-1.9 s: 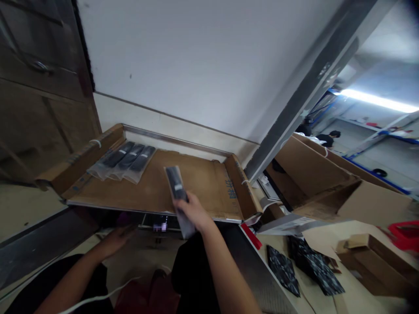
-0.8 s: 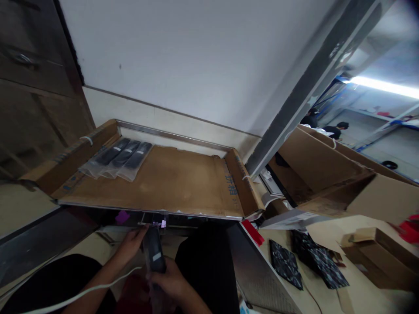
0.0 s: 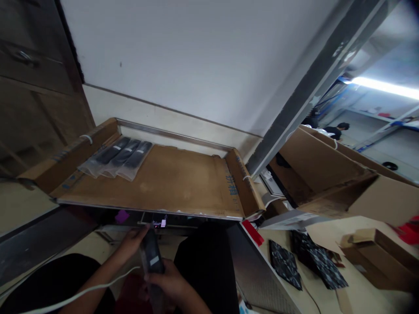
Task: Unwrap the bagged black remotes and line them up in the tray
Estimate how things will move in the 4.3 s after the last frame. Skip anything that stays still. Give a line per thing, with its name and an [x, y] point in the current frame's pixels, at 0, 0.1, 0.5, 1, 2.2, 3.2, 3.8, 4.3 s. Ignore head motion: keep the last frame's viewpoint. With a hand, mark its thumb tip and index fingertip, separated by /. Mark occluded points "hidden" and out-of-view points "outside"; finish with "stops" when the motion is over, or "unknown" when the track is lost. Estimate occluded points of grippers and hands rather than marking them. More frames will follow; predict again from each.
translucent plastic sleeve: [155, 265] [155, 265] [154, 265] [154, 265] [153, 255] [153, 253] [142, 243] [134, 239]
left hand: [151, 224]/[154, 235] [151, 223]/[152, 234] [151, 223]/[155, 233] [151, 223]/[152, 235] [152, 228]/[154, 235] [149, 236]/[155, 234] [133, 223]/[135, 222] [125, 216]/[125, 219]
right hand: [144, 280]/[147, 270] [145, 279]/[147, 269] [145, 278]/[147, 271] [145, 278]/[148, 269] [148, 282]/[150, 269] [145, 285]/[149, 266] [153, 281]/[153, 269] [153, 280]/[154, 268]

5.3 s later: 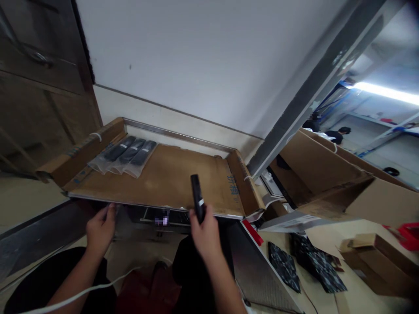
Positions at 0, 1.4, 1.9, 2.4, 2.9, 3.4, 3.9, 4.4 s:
black remote: [198, 199] [230, 176] stops
translucent plastic sleeve: [121, 223] [132, 226] [134, 226] [154, 241] [146, 231] [150, 225] [154, 229] [153, 234]
left hand: [114, 206]/[117, 206] [127, 209]/[129, 208] [131, 210]/[133, 210] [152, 223]/[152, 225] [132, 207]/[132, 206] [130, 208]/[129, 208] [134, 217]/[134, 216] [137, 211]/[133, 226]
right hand: [193, 212]/[196, 208] [213, 172]/[212, 171] [212, 172]/[211, 173] [162, 263]/[162, 246] [157, 247]/[156, 248] [174, 229]/[173, 236] [179, 228]/[177, 235] [180, 227]/[176, 237]

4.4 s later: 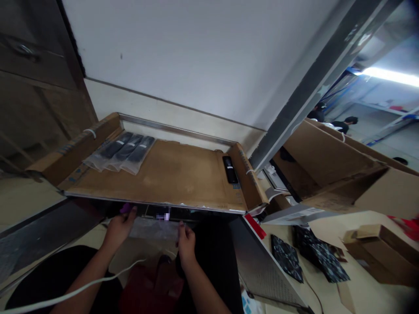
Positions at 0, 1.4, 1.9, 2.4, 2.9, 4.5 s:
translucent plastic sleeve: [155, 230] [153, 232] [153, 233] [152, 232] [151, 231] [221, 161]
left hand: [137, 209]/[134, 223] [135, 208]/[133, 221] [131, 208]/[130, 218] [129, 208]/[128, 216] [129, 208]/[127, 218] [141, 224]/[142, 226]
right hand: [181, 223]/[178, 233] [181, 223]/[180, 234] [182, 222]/[182, 236] [181, 222]/[182, 235] [181, 222]/[181, 235] [237, 177]/[238, 182]

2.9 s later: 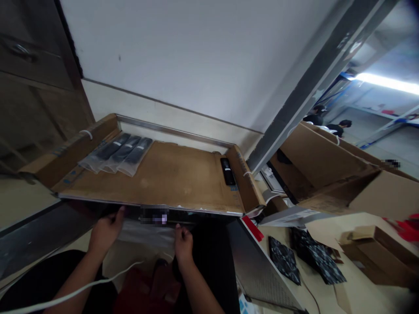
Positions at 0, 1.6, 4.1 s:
translucent plastic sleeve: [148, 234] [218, 162] [176, 164]
left hand: [125, 210]/[123, 220] [138, 226]/[139, 228] [139, 229]/[139, 232]
right hand: [178, 224]/[178, 238] [235, 179]/[236, 184] [188, 156]/[190, 152]

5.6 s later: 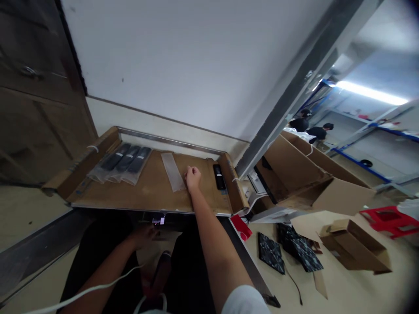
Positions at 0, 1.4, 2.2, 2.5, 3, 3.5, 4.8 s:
black remote: [138, 161] hidden [151, 244] [172, 245] [174, 259] [164, 263] [171, 266]
translucent plastic sleeve: [136, 166] hidden [150, 237] [171, 237] [174, 265] [162, 265] [139, 214]
right hand: [189, 166]/[188, 171] [168, 246]/[164, 251] [145, 243]/[146, 229] [166, 245]/[165, 242] [167, 281]/[162, 277] [163, 295]/[154, 284] [160, 293]/[160, 273]

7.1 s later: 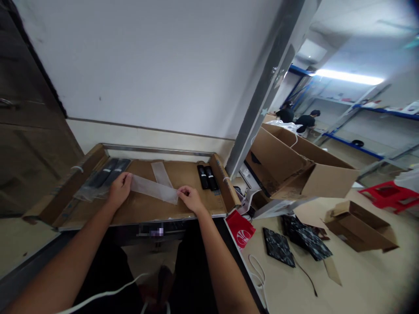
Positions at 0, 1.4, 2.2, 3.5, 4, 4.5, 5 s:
translucent plastic sleeve: [154, 189] [167, 179] stops
black remote: [117, 172] [129, 206] [150, 273] [154, 276] [154, 277] [182, 272] [193, 174]
translucent plastic sleeve: [113, 177] [123, 217] [149, 272] [143, 269] [143, 268] [117, 204] [145, 204]
left hand: [132, 176]/[133, 178] [130, 224]/[126, 221] [136, 253]/[130, 266] [132, 234]/[131, 245] unknown
right hand: [178, 193]/[178, 193] [148, 230]/[146, 230] [147, 298]/[147, 281] unknown

